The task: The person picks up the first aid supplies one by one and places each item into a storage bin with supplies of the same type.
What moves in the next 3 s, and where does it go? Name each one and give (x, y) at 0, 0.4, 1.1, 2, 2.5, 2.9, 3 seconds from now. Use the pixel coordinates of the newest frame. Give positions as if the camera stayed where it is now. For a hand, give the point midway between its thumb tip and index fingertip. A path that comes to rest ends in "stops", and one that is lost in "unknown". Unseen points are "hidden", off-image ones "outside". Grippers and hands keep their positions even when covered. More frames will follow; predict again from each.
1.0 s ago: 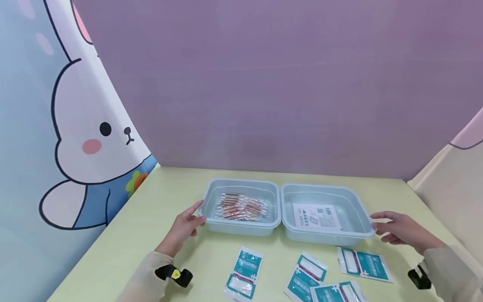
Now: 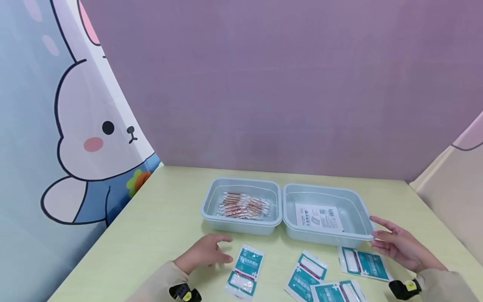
teal and white dressing packet: (246, 272) (246, 272) (254, 276) (294, 232) (308, 197) (316, 201) hidden
left hand: (232, 252) (236, 266) (242, 272) (284, 225) (300, 190) (309, 194) unknown

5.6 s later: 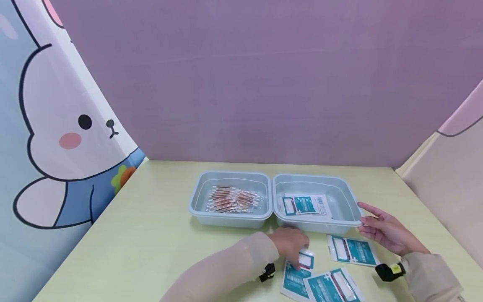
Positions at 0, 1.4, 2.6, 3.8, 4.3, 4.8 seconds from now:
teal and white dressing packet: (299, 274) (319, 228) (303, 191) (300, 204) stops
teal and white dressing packet: (334, 288) (334, 288) (334, 288) (334, 288) (340, 285) (347, 282)
left hand: (301, 261) (309, 214) (296, 184) unknown

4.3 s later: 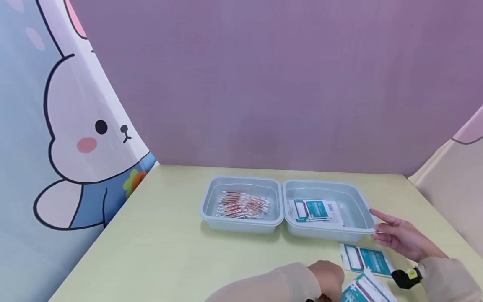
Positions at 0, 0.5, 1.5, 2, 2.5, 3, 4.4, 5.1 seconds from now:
teal and white dressing packet: (368, 295) (363, 290) (344, 281) (334, 268) (331, 249) (333, 230) (315, 187) (312, 195)

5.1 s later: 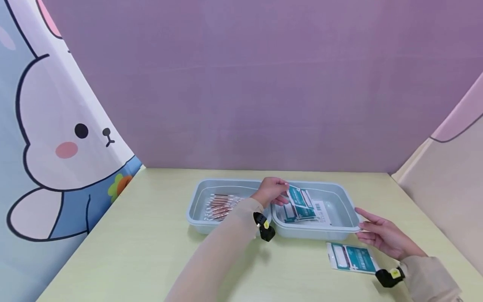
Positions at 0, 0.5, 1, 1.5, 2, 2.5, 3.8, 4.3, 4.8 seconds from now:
teal and white dressing packet: (300, 199) (301, 205) (297, 212) stops
teal and white dressing packet: (352, 258) (352, 258) (352, 258) (352, 258) (352, 258) (352, 258) (354, 260) (352, 263) (341, 280)
left hand: (288, 186) (287, 191) (286, 196) (306, 204) (330, 216) (346, 246) (350, 262) (343, 270) (326, 271)

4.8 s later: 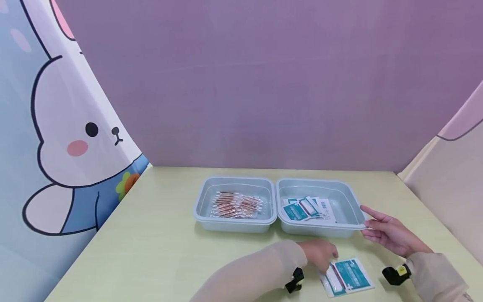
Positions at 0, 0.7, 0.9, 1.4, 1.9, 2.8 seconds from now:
teal and white dressing packet: (346, 277) (344, 286) (351, 283) (355, 267) (342, 224) hidden
left hand: (332, 268) (325, 275) (333, 276) (331, 257) (315, 216) unknown

